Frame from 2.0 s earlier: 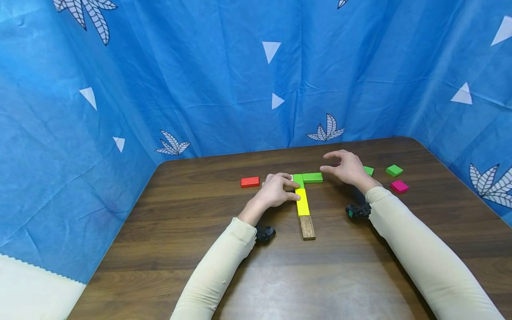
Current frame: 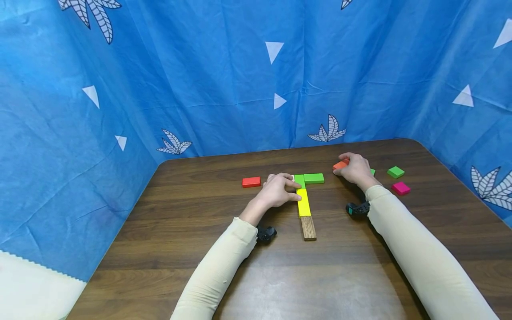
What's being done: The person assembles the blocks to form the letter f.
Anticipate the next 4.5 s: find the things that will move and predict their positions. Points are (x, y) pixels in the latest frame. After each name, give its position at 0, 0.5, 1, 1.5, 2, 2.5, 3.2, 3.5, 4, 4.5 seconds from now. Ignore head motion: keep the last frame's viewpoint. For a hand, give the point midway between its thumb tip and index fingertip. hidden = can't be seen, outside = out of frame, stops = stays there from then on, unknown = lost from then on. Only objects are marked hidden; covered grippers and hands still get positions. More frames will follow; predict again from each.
orange rectangular block: (341, 165) (340, 165) (334, 164) (320, 162) (305, 164) (298, 167) stops
right hand: (339, 165) (339, 164) (331, 162) (317, 161) (303, 164) (297, 169) (299, 169) (298, 169) (297, 169) (303, 170)

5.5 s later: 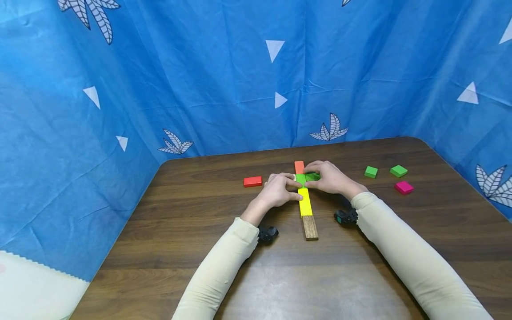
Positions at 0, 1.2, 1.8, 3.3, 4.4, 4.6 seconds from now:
red rectangular block: (253, 181) (253, 181) (253, 181) (252, 180) (275, 158) (281, 155)
left hand: (303, 192) (303, 192) (303, 193) (251, 181) (272, 161) (278, 158)

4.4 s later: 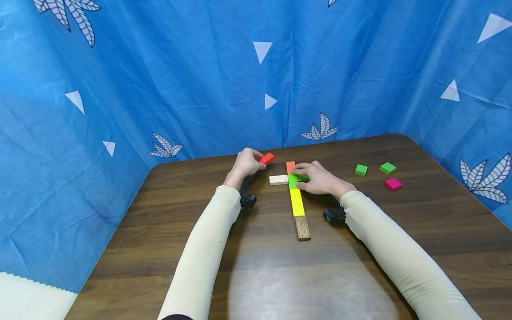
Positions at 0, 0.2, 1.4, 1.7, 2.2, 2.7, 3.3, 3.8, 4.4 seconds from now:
red rectangular block: (266, 159) (273, 156) (292, 154) stops
left hand: (264, 162) (270, 159) (291, 155) (292, 156) (291, 157) (290, 158) (290, 158) (289, 158) (287, 163)

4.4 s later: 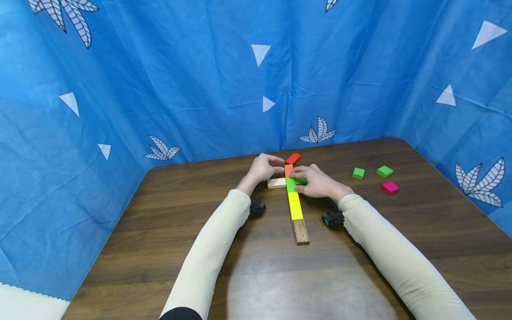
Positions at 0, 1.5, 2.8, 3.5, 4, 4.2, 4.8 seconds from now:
small green square block: (358, 173) (358, 173) (358, 173) (353, 170) (347, 169) (345, 168) (333, 162)
left hand: (284, 166) (292, 186) stops
right hand: (292, 183) (300, 183) (348, 164) (352, 169) (347, 167) (344, 165) (333, 160)

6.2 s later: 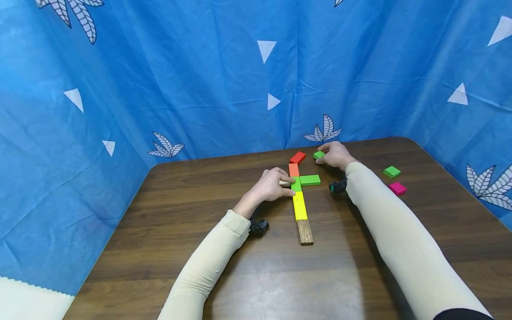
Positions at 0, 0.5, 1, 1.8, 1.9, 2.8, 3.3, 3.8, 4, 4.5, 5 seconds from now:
right hand: (319, 155) (313, 153) (311, 154) (311, 154) (310, 154) (318, 153) (323, 159) (346, 163) (355, 163) (376, 160) (388, 165)

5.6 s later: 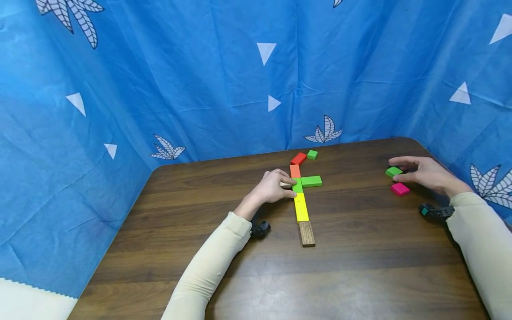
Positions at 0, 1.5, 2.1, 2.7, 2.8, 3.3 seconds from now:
small green square block: (394, 172) (378, 162) (356, 157) (338, 155) (335, 154) (326, 158)
right hand: (393, 170) (377, 161) (356, 156) (337, 153) (334, 154) (326, 156)

